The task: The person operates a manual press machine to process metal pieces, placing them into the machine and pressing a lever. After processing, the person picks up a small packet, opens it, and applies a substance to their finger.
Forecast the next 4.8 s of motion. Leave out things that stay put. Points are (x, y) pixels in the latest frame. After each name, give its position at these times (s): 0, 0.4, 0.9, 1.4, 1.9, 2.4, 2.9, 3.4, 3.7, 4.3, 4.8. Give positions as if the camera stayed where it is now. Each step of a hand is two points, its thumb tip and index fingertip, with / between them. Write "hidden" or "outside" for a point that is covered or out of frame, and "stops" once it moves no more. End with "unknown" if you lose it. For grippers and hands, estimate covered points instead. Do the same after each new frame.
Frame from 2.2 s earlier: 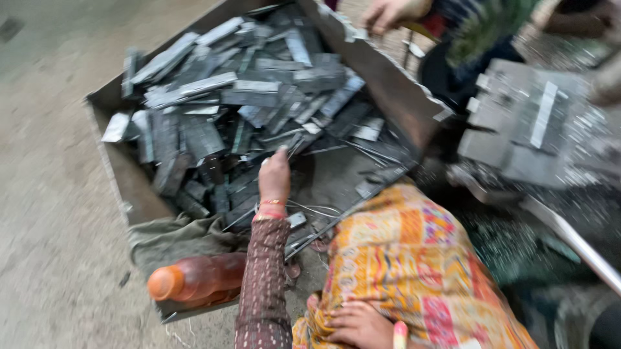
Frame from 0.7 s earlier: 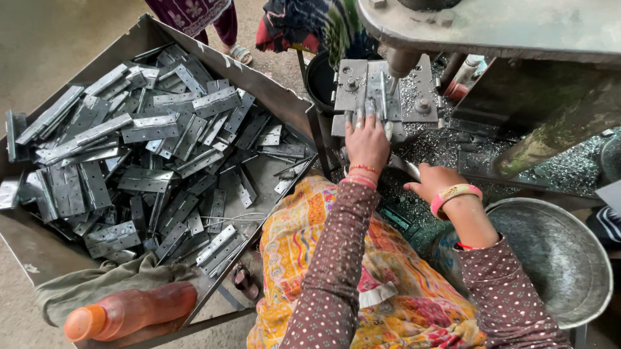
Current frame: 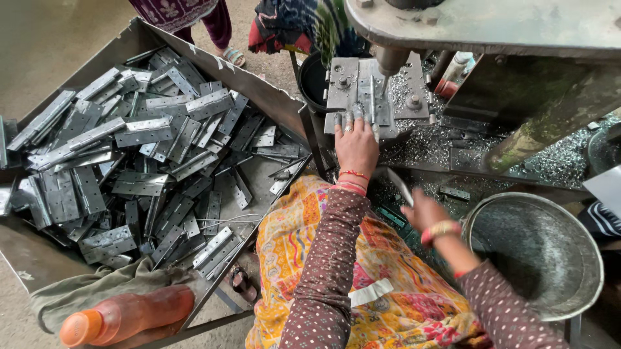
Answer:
steel press lever: (401, 187) (400, 177) (401, 174) (399, 168) (407, 180) (407, 180) (407, 180) (407, 164) (401, 186) (402, 181) (404, 192)
steel hinge: (372, 102) (374, 97) (373, 83) (370, 81) (385, 136) (356, 114) (369, 121) (378, 104) (378, 101) (378, 98) (374, 97)
left hand: (366, 131)/(364, 123) (371, 125)/(369, 118) (370, 106)/(368, 97) (367, 107)/(367, 100) (377, 149)/(376, 146) (368, 122)/(365, 107) (372, 133)/(369, 125) (374, 117)/(372, 109) (375, 118)/(373, 108) (376, 125)/(373, 114) (375, 123)/(370, 113)
right hand: (401, 208)/(415, 196) (402, 204)/(421, 194) (404, 204)/(423, 191) (409, 176)/(426, 165) (419, 163)/(446, 148) (425, 161)/(446, 150) (414, 172)/(433, 161) (413, 188)/(428, 177) (407, 207)/(421, 204) (406, 202)/(418, 199) (410, 210)/(421, 208)

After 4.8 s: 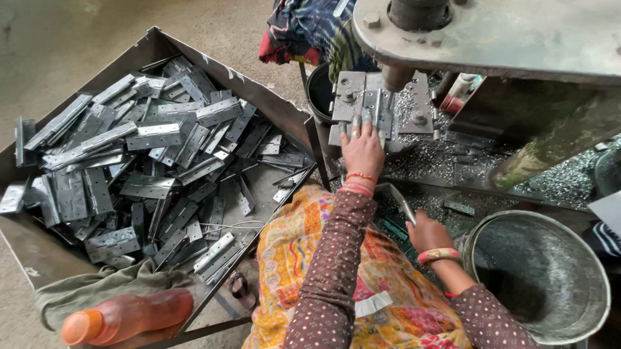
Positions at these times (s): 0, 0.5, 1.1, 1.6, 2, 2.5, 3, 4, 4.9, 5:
steel press lever: (403, 204) (400, 212) (398, 201) (408, 200) (407, 173) (401, 185) (410, 183) (409, 199) (410, 185) (410, 185)
steel hinge: (376, 111) (375, 110) (372, 91) (382, 82) (382, 76) (382, 76) (382, 76) (382, 76) hidden hidden
steel hinge: (243, 196) (243, 196) (243, 196) (243, 196) (243, 196) (237, 189) (306, 155) (382, 120) (380, 112) (378, 109)
left hand: (375, 136)/(371, 125) (375, 140)/(373, 131) (369, 123)/(369, 116) (376, 116)/(375, 113) (283, 195)/(280, 176) (244, 198)/(229, 188) (299, 178)/(287, 162) (378, 144)/(375, 132) (382, 135)/(378, 128) (381, 136)/(377, 130)
right hand: (409, 222)/(421, 221) (402, 229)/(416, 223) (399, 220)/(414, 217) (408, 215)/(422, 215) (414, 193)/(439, 190) (411, 206)/(432, 198) (412, 202)/(433, 193) (411, 217)/(429, 213) (416, 207)/(433, 198) (414, 209)/(431, 202)

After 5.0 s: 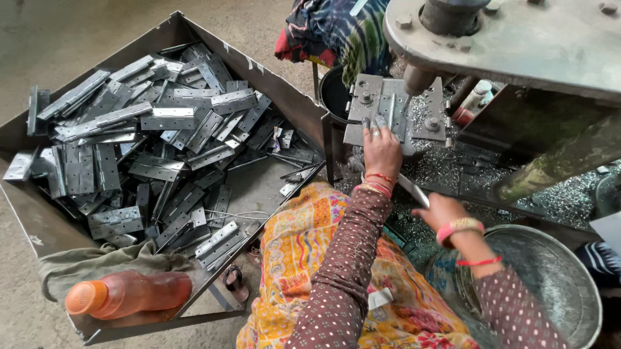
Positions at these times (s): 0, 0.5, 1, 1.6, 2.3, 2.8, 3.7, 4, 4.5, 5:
steel press lever: (414, 191) (408, 195) (407, 196) (407, 192) (401, 212) (385, 207) (411, 190) (406, 188) (413, 179) (394, 178)
steel hinge: (391, 114) (390, 119) (392, 114) (391, 111) (391, 110) (376, 111) (377, 158) (367, 120) (373, 136) (375, 123)
left hand: (391, 140)/(387, 134) (390, 142)/(386, 135) (391, 141)/(389, 135) (389, 139)/(386, 135) (382, 140)/(383, 134) (366, 133)/(363, 125) (357, 170)/(361, 158) (359, 132)/(349, 139) (357, 156)/(357, 141) (369, 145)/(368, 133)
right hand: (415, 215)/(432, 210) (409, 221)/(425, 214) (409, 219)/(424, 211) (407, 218)/(423, 210) (400, 228)/(413, 229) (383, 229)/(395, 227) (400, 189)/(410, 185) (405, 188)/(419, 183) (407, 179)/(417, 178) (386, 185)/(400, 184)

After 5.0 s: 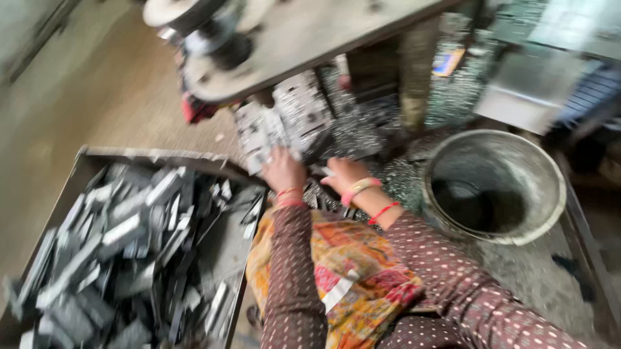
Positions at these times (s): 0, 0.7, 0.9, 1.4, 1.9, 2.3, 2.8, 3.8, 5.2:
steel press lever: (322, 173) (351, 181) (345, 175) (347, 177) (352, 179) (350, 175) (359, 179) (332, 161) (332, 161)
steel hinge: (279, 138) (287, 131) (286, 124) (286, 119) (285, 114) (284, 110) (265, 99) stops
left hand: (290, 157)/(283, 147) (293, 153)/(289, 144) (295, 145)/(289, 137) (297, 141)/(293, 135) (294, 137)/(291, 129) (290, 133)/(291, 129) (287, 145)/(283, 133) (224, 292)/(241, 259) (208, 268)/(189, 255)
right hand: (323, 181)/(334, 171) (360, 195)/(371, 187) (359, 193)/(369, 183) (362, 196)/(372, 186) (367, 199)/(377, 189) (365, 192)/(373, 179) (369, 194)/(381, 186) (277, 248)/(271, 227) (245, 186)/(246, 188)

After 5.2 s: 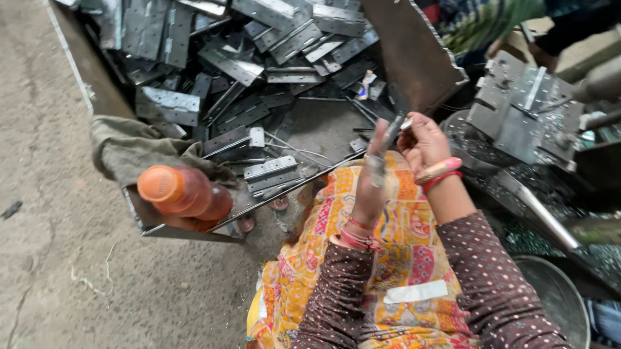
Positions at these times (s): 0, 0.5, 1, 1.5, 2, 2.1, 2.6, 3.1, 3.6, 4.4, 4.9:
left hand: (381, 152)/(381, 120) (334, 140)/(330, 122) (377, 146)/(365, 117) (315, 144)/(317, 125) (356, 149)/(336, 124) (343, 146)/(323, 123) (326, 144)/(318, 128) (333, 144)/(323, 135) (350, 148)/(315, 135) (329, 150)/(328, 142) (334, 151)/(332, 143)
right hand: (418, 118)/(412, 118) (375, 121)/(368, 121) (373, 121)/(363, 119) (393, 116)/(388, 118) (372, 122)/(364, 127) (373, 124)/(368, 130) (353, 146)/(345, 153) (367, 136)/(358, 142) (360, 141)/(349, 150) (375, 149)/(369, 146) (360, 117)/(364, 105)

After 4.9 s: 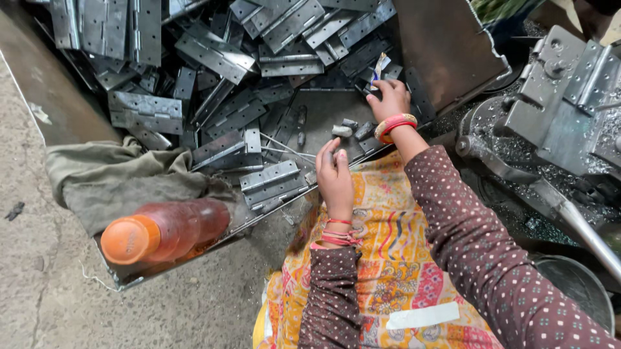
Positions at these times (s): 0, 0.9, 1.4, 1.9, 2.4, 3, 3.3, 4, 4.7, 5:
small crumpled blue and white packet: (378, 71) (409, 191) (383, 202) (393, 211) (418, 207) (420, 219) (425, 221) (439, 232) (426, 208) (414, 206)
small yellow and blue packet: hidden hidden outside hidden hidden hidden outside (582, 298) (448, 152) (420, 97)
left hand: (340, 152)/(338, 141) (381, 177)/(384, 177) (366, 177)/(369, 181) (400, 137)/(405, 139) (470, 71)/(476, 71) (438, 133)/(446, 129) (405, 182)/(413, 176) (404, 208)/(403, 212) (402, 194)/(410, 184) (395, 193)/(400, 185)
right hand: (371, 98)/(376, 83) (420, 262)/(433, 235) (570, 242)/(578, 236) (587, 217)/(584, 210) (596, 217)/(594, 212) (561, 243)/(579, 233) (564, 272)/(585, 261) (505, 300)/(533, 288) (432, 171)/(442, 149) (412, 119)/(428, 99)

